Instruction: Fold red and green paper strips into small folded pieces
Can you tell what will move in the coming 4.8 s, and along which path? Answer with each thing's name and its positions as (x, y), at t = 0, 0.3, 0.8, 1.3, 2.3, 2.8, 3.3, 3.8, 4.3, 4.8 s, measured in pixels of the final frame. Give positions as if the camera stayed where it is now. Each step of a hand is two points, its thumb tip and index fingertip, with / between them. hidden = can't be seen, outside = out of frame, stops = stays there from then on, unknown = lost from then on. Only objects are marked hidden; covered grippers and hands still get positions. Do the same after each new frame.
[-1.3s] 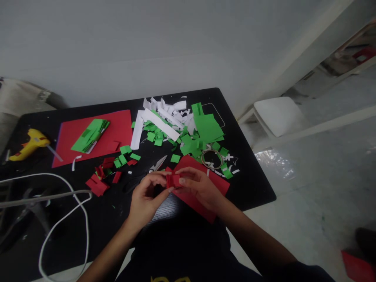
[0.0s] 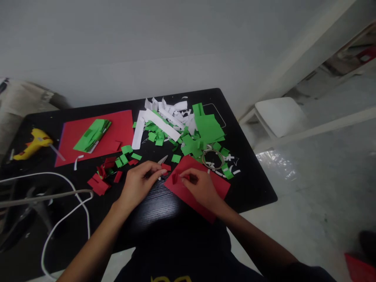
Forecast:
small red paper strip: (166, 167) (174, 181) (177, 181) (174, 180) (172, 181) hidden hidden hidden hidden hidden
small green paper piece: (176, 158) (176, 158) (176, 158) (176, 158) (176, 158) (177, 159) (175, 157) (177, 171) (180, 182) (181, 180)
left hand: (166, 172)/(163, 172) (177, 186)/(177, 186) (170, 187)/(176, 186) (168, 185)/(177, 185) (171, 181)/(177, 180) (174, 163)/(179, 156) (171, 161)/(178, 154) (174, 171)/(181, 168) (177, 177)/(180, 178) (176, 179)/(180, 179)
right hand: (183, 179)/(178, 178) (180, 183)/(175, 180) (178, 184)/(174, 182) (177, 180)/(176, 178) (178, 182)/(181, 179) (187, 181)/(184, 176) (186, 180)/(180, 173) (184, 180)/(179, 174) (183, 180)/(178, 175) (175, 186)/(177, 177)

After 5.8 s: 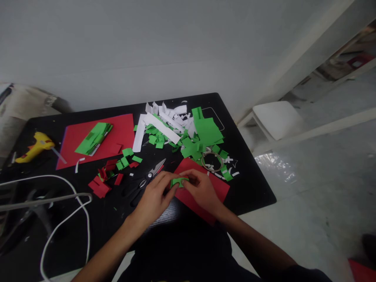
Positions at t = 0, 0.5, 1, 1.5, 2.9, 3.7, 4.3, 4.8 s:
small green paper piece: (160, 145) (160, 145) (160, 145) hidden (174, 179) (172, 186) (170, 182) (170, 186)
left hand: (176, 185)/(183, 177) (177, 186)/(181, 176) (174, 188)/(180, 178) (162, 152)/(161, 148) (172, 185)/(174, 186) (166, 183)/(174, 187) (169, 189)/(178, 185) (171, 191)/(176, 183)
right hand: (181, 182)/(179, 178) (182, 181)/(180, 177) (181, 181)/(178, 177) (182, 179)/(179, 177) (176, 184)/(174, 181) stops

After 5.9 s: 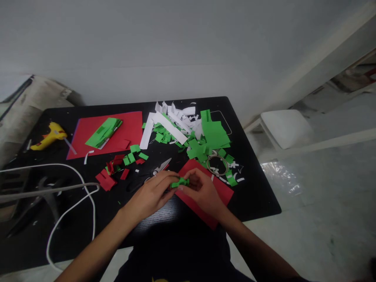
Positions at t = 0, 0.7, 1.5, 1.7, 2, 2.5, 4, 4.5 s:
small green paper piece: (135, 148) (135, 148) (135, 148) (136, 147) (146, 142) (147, 143) (179, 184) (178, 181)
left hand: (175, 189)/(180, 182) (176, 190)/(179, 184) (139, 154)/(139, 155) (136, 156)/(139, 155) (135, 153)/(138, 150) (150, 145)/(149, 136) (173, 189)/(176, 191) (179, 189)/(179, 178)
right hand: (178, 188)/(185, 181) (182, 183)/(181, 178) (185, 180)/(184, 175) (184, 180)/(183, 176) (184, 180)/(182, 176) (184, 181)/(182, 177) (180, 184)/(178, 180) (181, 183)/(179, 179)

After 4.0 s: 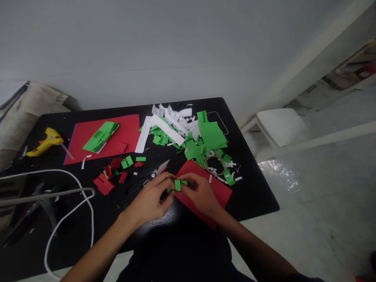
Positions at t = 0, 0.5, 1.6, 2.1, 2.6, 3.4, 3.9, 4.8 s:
small green paper piece: (177, 185) (176, 183) (177, 184) (178, 181) (183, 179) hidden hidden hidden
left hand: (171, 191)/(175, 192) (177, 190)/(177, 180) (173, 188)/(176, 185) (171, 162)/(169, 156) (163, 140)/(163, 137) (177, 190)/(182, 185) (173, 188)/(181, 183) (172, 182)/(176, 177)
right hand: (178, 186)/(177, 181) (179, 184)/(178, 181) (174, 190)/(178, 184) (184, 182)/(184, 180) (190, 181)/(185, 179) (179, 185)/(176, 184) (181, 185)/(177, 181) (179, 184)/(178, 177)

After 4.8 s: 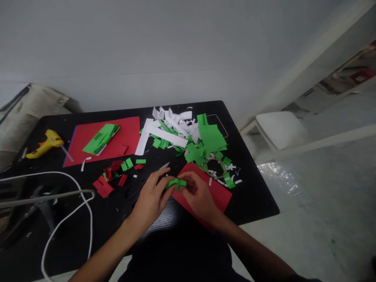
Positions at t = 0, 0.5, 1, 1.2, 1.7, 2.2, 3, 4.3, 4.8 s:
small green paper piece: (180, 183) (177, 186) (175, 185) (172, 177) (167, 178) (170, 172) (158, 155) stops
small green paper piece: (174, 183) (173, 186) (174, 187) (170, 177) (167, 178) (170, 172) (158, 155) stops
left hand: (172, 185)/(175, 179) (174, 189)/(176, 183) (174, 193)/(175, 184) (169, 182)/(166, 169) (165, 177)/(166, 176) (165, 170)/(165, 169) (152, 158)/(147, 162) unknown
right hand: (179, 187)/(178, 180) (179, 186)/(179, 184) (179, 183)/(177, 179) (176, 177)/(174, 170) (173, 179)/(169, 177) (172, 172)/(169, 169) (176, 190)/(186, 192) (168, 208)/(161, 222) (174, 198)/(161, 216)

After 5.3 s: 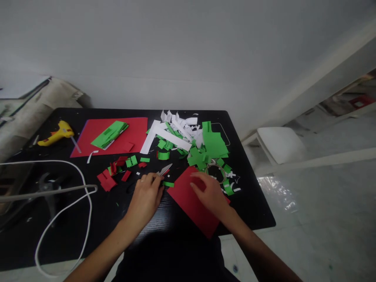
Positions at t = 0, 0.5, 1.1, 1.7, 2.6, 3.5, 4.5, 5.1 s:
red paper sheet: (199, 200) (199, 200) (196, 210) (193, 184) (175, 139) (166, 156) (159, 131) (166, 128)
left hand: (162, 185)/(165, 180) (163, 184)/(165, 185) (174, 195)/(179, 192) (165, 187)/(162, 176) (156, 136)/(157, 133) (158, 139)/(158, 142) (148, 122)/(150, 127) (152, 125)/(152, 130)
right hand: (192, 183)/(189, 177) (191, 191)/(190, 171) (196, 183)/(188, 177) (200, 164)/(198, 163) (193, 132)/(191, 118) (216, 117)/(182, 128) (188, 126)/(188, 120) (191, 126)/(190, 120)

